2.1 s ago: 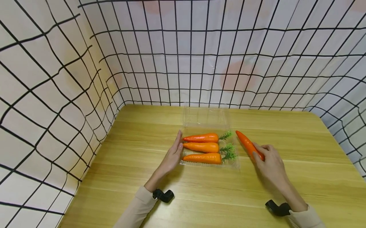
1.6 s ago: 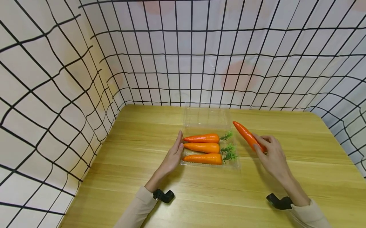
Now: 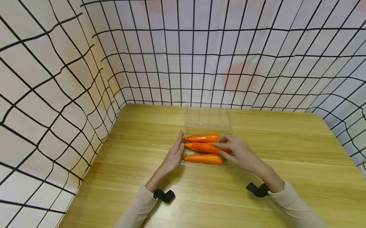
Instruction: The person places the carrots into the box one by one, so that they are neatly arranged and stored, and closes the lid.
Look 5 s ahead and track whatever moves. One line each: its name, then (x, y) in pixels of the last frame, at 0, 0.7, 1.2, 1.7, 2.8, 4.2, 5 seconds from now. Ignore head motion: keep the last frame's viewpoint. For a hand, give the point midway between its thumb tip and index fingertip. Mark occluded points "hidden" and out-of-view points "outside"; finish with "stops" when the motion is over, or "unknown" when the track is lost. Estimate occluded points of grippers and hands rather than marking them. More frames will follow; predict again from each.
dark orange carrot: (210, 148) (206, 151) (202, 152) (201, 152) (205, 151) stops
right hand: (217, 148) (214, 150) (209, 150) (207, 149) (231, 125) (239, 109) (241, 103)

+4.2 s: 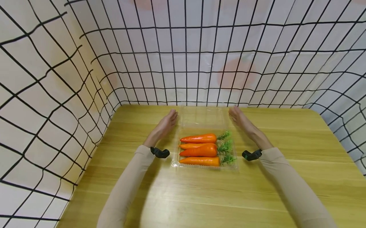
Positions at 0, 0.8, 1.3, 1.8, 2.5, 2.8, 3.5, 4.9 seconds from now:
clear plastic clamshell box: (204, 139) (203, 135) (203, 131) (204, 132) (205, 137) (205, 140) (205, 149) (205, 147)
left hand: (177, 110) (175, 102) (171, 97) (169, 100) (169, 110) (169, 116) (173, 130) (179, 147)
right hand: (235, 107) (236, 101) (240, 99) (245, 103) (248, 114) (249, 121) (246, 135) (236, 152)

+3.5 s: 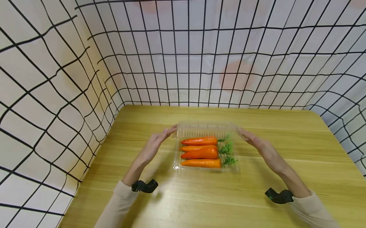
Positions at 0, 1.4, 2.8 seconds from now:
left hand: (176, 129) (181, 145) (182, 148)
right hand: (247, 134) (237, 151) (237, 153)

